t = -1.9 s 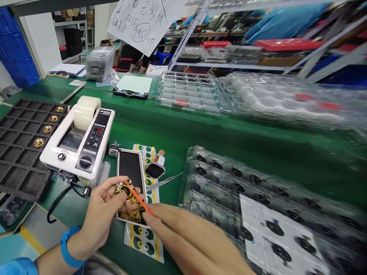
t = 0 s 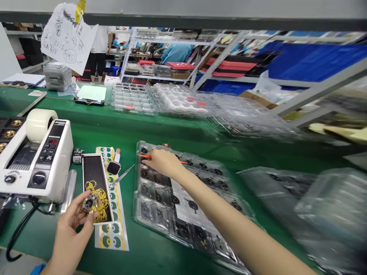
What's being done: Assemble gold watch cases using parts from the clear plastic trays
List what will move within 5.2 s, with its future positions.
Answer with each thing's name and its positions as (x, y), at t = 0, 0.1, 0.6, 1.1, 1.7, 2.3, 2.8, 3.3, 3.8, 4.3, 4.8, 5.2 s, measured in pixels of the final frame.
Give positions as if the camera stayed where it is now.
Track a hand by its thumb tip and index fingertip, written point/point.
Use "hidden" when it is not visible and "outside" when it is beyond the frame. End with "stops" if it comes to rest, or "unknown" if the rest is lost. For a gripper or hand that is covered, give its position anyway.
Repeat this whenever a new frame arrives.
orange plastic pry stick: (161, 159) (158, 160) (122, 191) (122, 199) (123, 198) (123, 198) (118, 200) (111, 197) (129, 221) (127, 218) (126, 223) (125, 226)
gold watch case: (90, 203) (92, 205) (92, 196) (98, 204) (100, 205) (102, 204) (100, 203) (97, 199) (94, 212) (95, 209) (95, 214) (93, 215)
round dark watch component: hidden hidden (102, 197) (99, 208) (100, 207) (103, 204) (100, 204) hidden hidden hidden hidden hidden
left hand: (92, 207)/(90, 193) (94, 210)/(93, 194) (101, 201)/(99, 186) (96, 213)/(100, 189) (100, 216)/(102, 192) (107, 209)/(103, 193) (107, 203)/(102, 195) (104, 200)/(103, 198) (105, 208)/(93, 206) (99, 212)/(103, 202) (98, 215)/(105, 205) (98, 217)/(103, 208)
right hand: (141, 159)/(146, 159) (142, 160)/(146, 160) (103, 192)/(108, 204) (105, 201)/(106, 213) (105, 200)/(106, 212) (109, 198)/(108, 208) (107, 198)/(107, 208) (106, 194)/(105, 200) (107, 217)/(99, 211) (107, 216)/(99, 209) (107, 220)/(99, 213) (108, 223)/(99, 214)

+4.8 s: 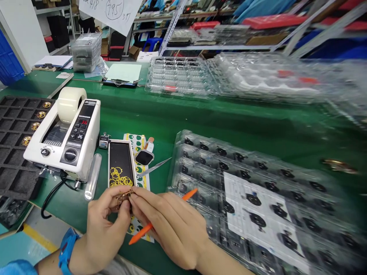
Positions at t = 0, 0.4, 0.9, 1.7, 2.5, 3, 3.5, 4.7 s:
orange plastic pry stick: (163, 216) (163, 219) (163, 211) (155, 228) (157, 210) hidden hidden (144, 189)
gold watch case: (123, 199) (122, 200) (123, 195) (113, 201) (118, 201) hidden hidden (125, 197)
left hand: (126, 200)/(135, 192) (126, 202)/(134, 194) (131, 191)/(122, 188) (123, 205)/(119, 202) (113, 204)/(122, 188) (41, 178)/(55, 183) (68, 186)/(70, 200) (120, 193)/(116, 210)
right hand: (138, 208)/(129, 199) (140, 211)/(129, 200) (137, 197)/(135, 191) (129, 202)/(127, 214) (124, 200)/(119, 208) unknown

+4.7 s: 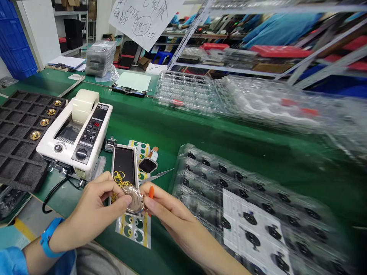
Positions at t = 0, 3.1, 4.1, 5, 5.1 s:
orange plastic pry stick: (151, 192) (163, 214) hidden (149, 211) (157, 218)
gold watch case: (131, 199) hidden hidden (243, 160) (243, 160)
gold watch case: (35, 135) (125, 187) (118, 190) (130, 200) (129, 196)
left hand: (127, 194)/(121, 209) (124, 189)/(125, 170) (128, 188)/(124, 177) (131, 205)/(140, 184) (128, 201)/(136, 181)
right hand: (145, 193)/(145, 209) (165, 215)/(149, 209) unknown

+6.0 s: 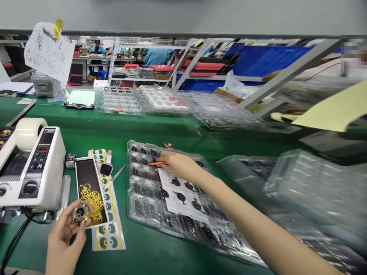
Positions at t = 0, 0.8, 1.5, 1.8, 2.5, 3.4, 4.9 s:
orange plastic pry stick: (161, 163) (111, 221) (118, 195) (117, 199) (115, 206) (124, 242) (120, 241)
gold watch case: (81, 212) (85, 209) (90, 208) (92, 208) (95, 209) (90, 220) (91, 227)
round dark watch component: hidden (87, 212) (92, 207) (93, 210) (95, 210) hidden hidden
left hand: (84, 217)/(80, 203) (92, 211)/(97, 223) (89, 214)/(88, 188) (94, 219)/(90, 192) (99, 216)/(95, 197) (95, 211)/(86, 217) (96, 229)/(96, 213)
right hand: (155, 164)/(158, 163) (99, 207)/(86, 206) (99, 201)/(101, 211) (97, 203)/(100, 218) (102, 203)/(100, 214) (102, 229)/(95, 228) (104, 232)/(96, 227)

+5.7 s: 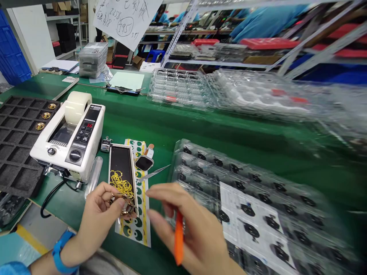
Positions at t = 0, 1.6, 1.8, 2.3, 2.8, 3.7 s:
orange plastic pry stick: (179, 235) (158, 203) (156, 193) (152, 190) (150, 191) (158, 193)
gold watch case: (122, 203) (133, 198) (130, 198) (132, 199) (131, 198) (134, 201)
left hand: (129, 197)/(119, 200) (70, 182)/(72, 190) (86, 189)/(86, 203) (128, 196)/(121, 211) (121, 195)/(120, 208) (115, 192)/(124, 196)
right hand: (146, 202)/(141, 198) (140, 204)/(135, 211) (142, 197)/(137, 207) (144, 197)/(138, 208) (142, 196)/(141, 210) (147, 198)/(144, 210)

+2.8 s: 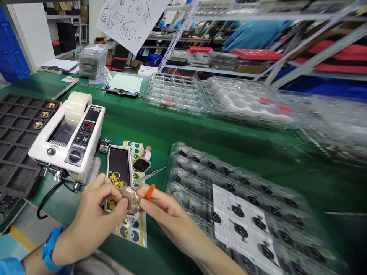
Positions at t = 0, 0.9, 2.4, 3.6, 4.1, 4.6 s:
orange plastic pry stick: (149, 192) (157, 195) (152, 195) hidden (177, 126) (291, 157)
gold watch case: (129, 199) (132, 203) (131, 203) (133, 221) (146, 172) (160, 120)
gold watch case: (38, 125) (38, 125) (38, 125) (38, 125) (32, 127) (23, 108)
left hand: (120, 196)/(119, 209) (114, 193)/(124, 198) (122, 193)/(127, 202) outside/(158, 210) (31, 122)/(30, 126) (22, 103)/(21, 109)

